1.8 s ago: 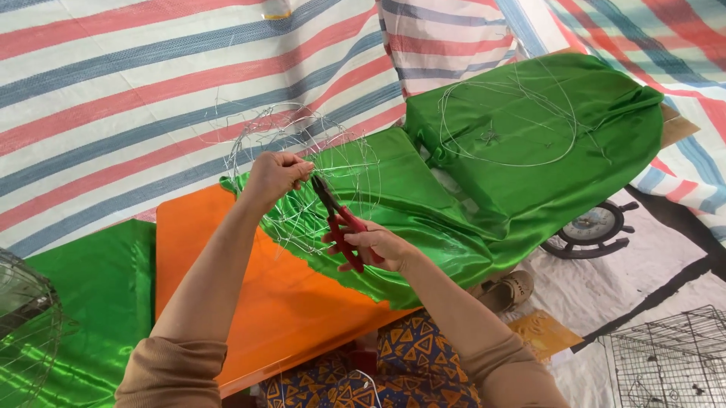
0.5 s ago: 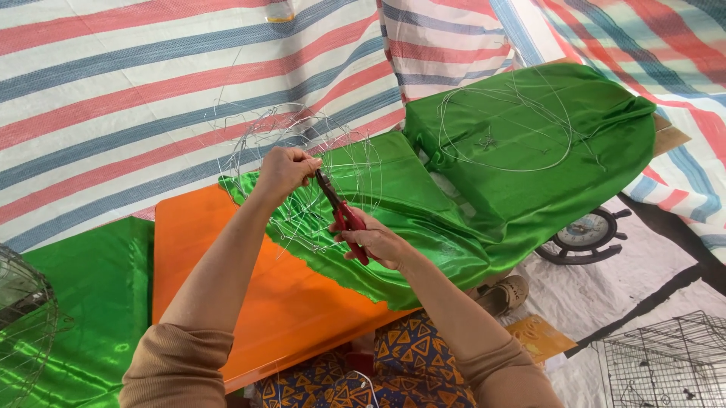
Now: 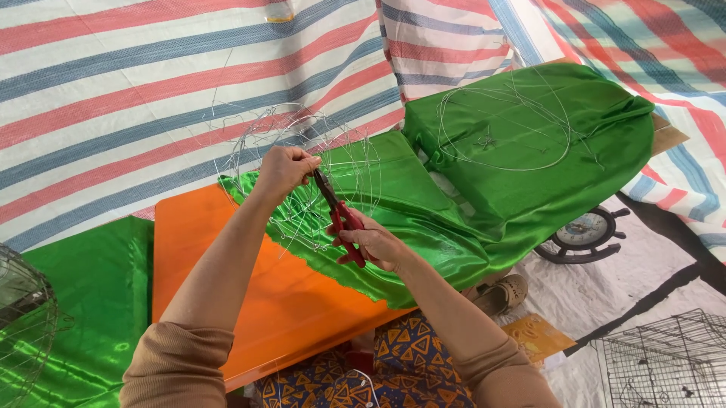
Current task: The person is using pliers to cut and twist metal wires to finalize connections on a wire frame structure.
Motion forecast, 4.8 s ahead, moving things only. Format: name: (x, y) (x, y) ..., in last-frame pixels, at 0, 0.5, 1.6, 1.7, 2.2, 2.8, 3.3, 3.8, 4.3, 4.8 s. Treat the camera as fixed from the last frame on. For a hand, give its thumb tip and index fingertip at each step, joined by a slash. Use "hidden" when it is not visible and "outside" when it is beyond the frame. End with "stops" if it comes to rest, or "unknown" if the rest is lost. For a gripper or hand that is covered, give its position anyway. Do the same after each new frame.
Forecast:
red-handled pliers: (339, 212) (339, 215) (338, 210) (338, 210) (341, 209) (341, 208) (342, 196) (356, 177) (353, 207) (348, 178)
right hand: (339, 235)/(330, 213) (338, 235)/(330, 216) (340, 227)/(331, 209) (340, 227)/(330, 209) (342, 224)/(334, 208) (338, 221)/(334, 209) (354, 212)/(358, 189) (362, 186)/(371, 160) (358, 221)/(347, 210) (368, 200)/(362, 161)

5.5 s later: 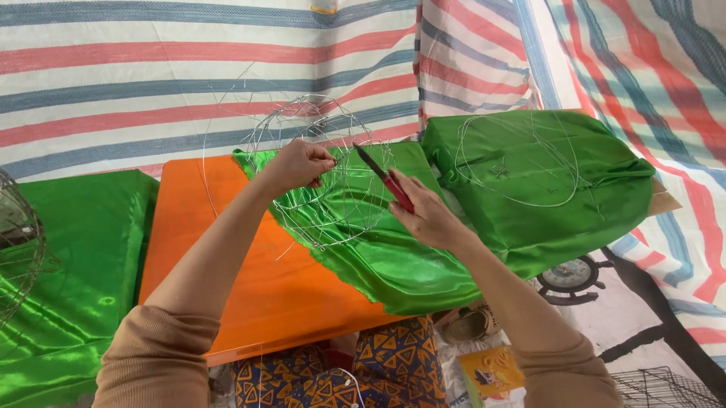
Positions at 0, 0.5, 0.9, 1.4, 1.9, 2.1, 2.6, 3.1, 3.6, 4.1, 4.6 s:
red-handled pliers: (386, 178) (322, 136) (345, 111) (388, 147) (386, 199) (408, 219) (398, 230) (399, 229) (403, 233) (403, 242) (417, 246)
round wire frame: (318, 171) (311, 172) (319, 167) (302, 172) (308, 167) (312, 166) (318, 164) (318, 164) (320, 164) (325, 167) (332, 178)
left hand: (332, 163)/(332, 168) (308, 171)/(311, 147) (339, 218)/(332, 204) (313, 153)/(329, 153) (345, 148)/(351, 164) (356, 148)/(359, 166) (363, 150)/(366, 167) (362, 151)/(366, 167) (365, 159)/(367, 174) (369, 175)/(373, 187) (396, 202)/(395, 201)
right hand: (388, 207)/(387, 174) (338, 160)/(329, 119) (348, 139)/(353, 111) (374, 158)/(382, 150) (385, 209)/(379, 199) (412, 231)/(400, 216) (406, 240)/(391, 228) (407, 237)/(392, 228) (410, 240)/(395, 231) (413, 247)/(396, 241) (415, 253)/(408, 245)

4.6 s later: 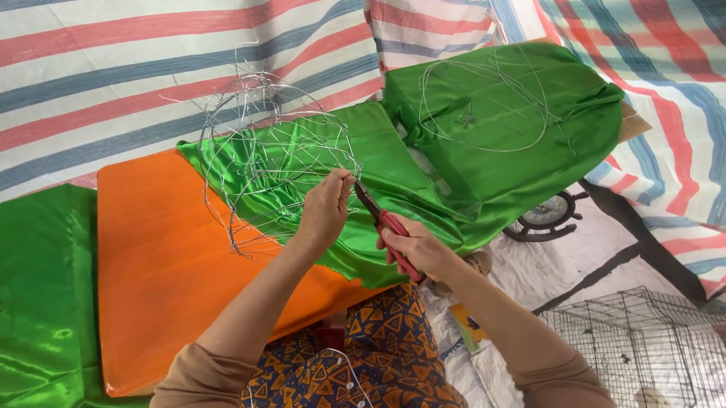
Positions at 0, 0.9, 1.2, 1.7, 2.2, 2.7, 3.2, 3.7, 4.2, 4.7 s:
red-handled pliers: (383, 221) (389, 208) (377, 218) (375, 237) (369, 248) (376, 237) (316, 137) (319, 144) (302, 153) (341, 249)
round wire frame: (278, 164) (289, 157) (282, 162) (282, 155) (283, 155) (261, 145) (248, 148) (241, 152) (241, 150) (263, 138)
left hand: (353, 179)/(352, 178) (362, 177)/(358, 182) (351, 185)/(354, 191) (331, 189)/(339, 198) (334, 202)/(339, 206) (302, 160)/(311, 169) (288, 150)/(288, 144) (256, 182)/(260, 184) (275, 195)/(283, 198) (287, 190)/(305, 195)
right hand: (382, 230)/(376, 221) (408, 234)/(400, 202) (379, 244)/(380, 218) (386, 238)/(368, 234) (385, 249)/(366, 247) (377, 246)/(371, 221) (311, 171)/(312, 140) (310, 171)/(310, 144) (300, 185)/(297, 157) (344, 262)/(330, 252)

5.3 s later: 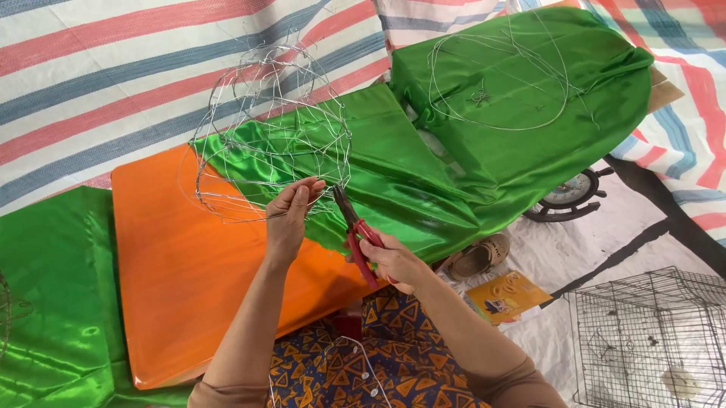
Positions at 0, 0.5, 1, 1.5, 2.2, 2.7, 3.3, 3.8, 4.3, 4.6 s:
red-handled pliers: (358, 230) (362, 231) (360, 227) (364, 230) (364, 234) (363, 227) (356, 207) (358, 205) (360, 203) (362, 201)
left hand: (304, 188)/(316, 180) (301, 187)/(315, 177) (302, 189)/(319, 180) (316, 196)/(334, 193) (318, 194)/(330, 192) (307, 175)/(320, 171) (301, 159)/(316, 155) (301, 159)/(317, 154) (305, 160)/(321, 154) (307, 163)/(323, 157)
right hand: (358, 239)/(350, 227) (360, 236)/(357, 226) (360, 234)/(356, 225) (368, 236)/(360, 228) (366, 239)/(356, 230) (367, 231)/(357, 223) (361, 211)/(348, 210) (363, 208)/(349, 200) (367, 205)/(356, 196) (369, 203)/(357, 194)

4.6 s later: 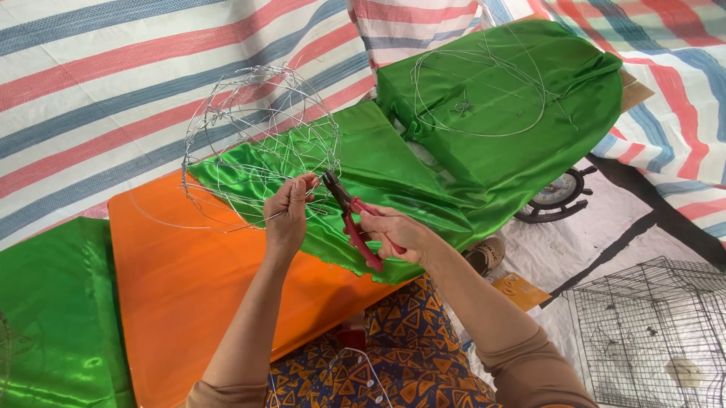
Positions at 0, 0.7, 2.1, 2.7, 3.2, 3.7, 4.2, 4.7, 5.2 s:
red-handled pliers: (353, 213) (341, 200) (337, 195) (341, 195) (344, 202) (344, 211) (331, 221) (313, 208) (300, 210)
round wire frame: (262, 146) (246, 143) (251, 144) (253, 146) (254, 143) (257, 144) (248, 151) (238, 153) (233, 155)
left hand: (297, 180)/(312, 173) (263, 152)/(285, 148) (284, 167)/(292, 157) (282, 171)/(282, 158) (294, 184)/(286, 159) (289, 184)/(286, 182) (300, 194)/(291, 192) (278, 174)/(280, 181) (269, 167)/(265, 190)
right hand: (359, 214)/(348, 207) (349, 194)/(336, 194) (338, 194)/(335, 188) (344, 191)/(332, 189) (351, 195)/(335, 200) (349, 208)/(337, 208) (333, 223)/(322, 221) (319, 206)/(313, 196) (313, 213)/(304, 213)

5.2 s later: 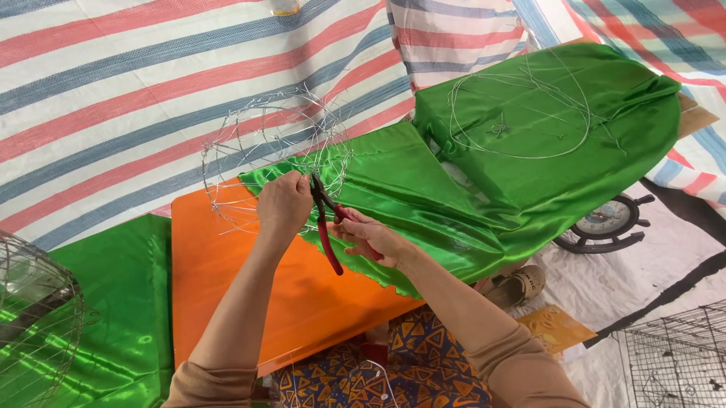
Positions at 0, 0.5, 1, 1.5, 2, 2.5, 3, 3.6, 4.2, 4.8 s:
red-handled pliers: (330, 216) (337, 221) (342, 220) (344, 217) (349, 215) (350, 224) (355, 214) (329, 215) (334, 209) (332, 215)
round wire frame: (276, 164) (274, 167) (270, 170) (273, 172) (275, 173) (275, 172) (271, 173) (261, 175) stops
left hand: (306, 176)/(301, 197) (301, 185)/(308, 198) (300, 185)/(304, 198) (304, 185)/(309, 197) (309, 189)/(315, 198) (310, 193)/(316, 203) (307, 192)/(314, 203) (292, 185)/(300, 198) (301, 189)/(307, 199) (297, 193)/(302, 199)
right hand: (341, 220)/(333, 220) (337, 240)/(328, 221) (341, 238)/(342, 222) (346, 228)/(353, 213) (348, 225)/(353, 211) (353, 238)/(343, 230) (360, 234)/(368, 239) (337, 216)/(356, 224) (340, 211)/(356, 225) (345, 240)/(344, 219)

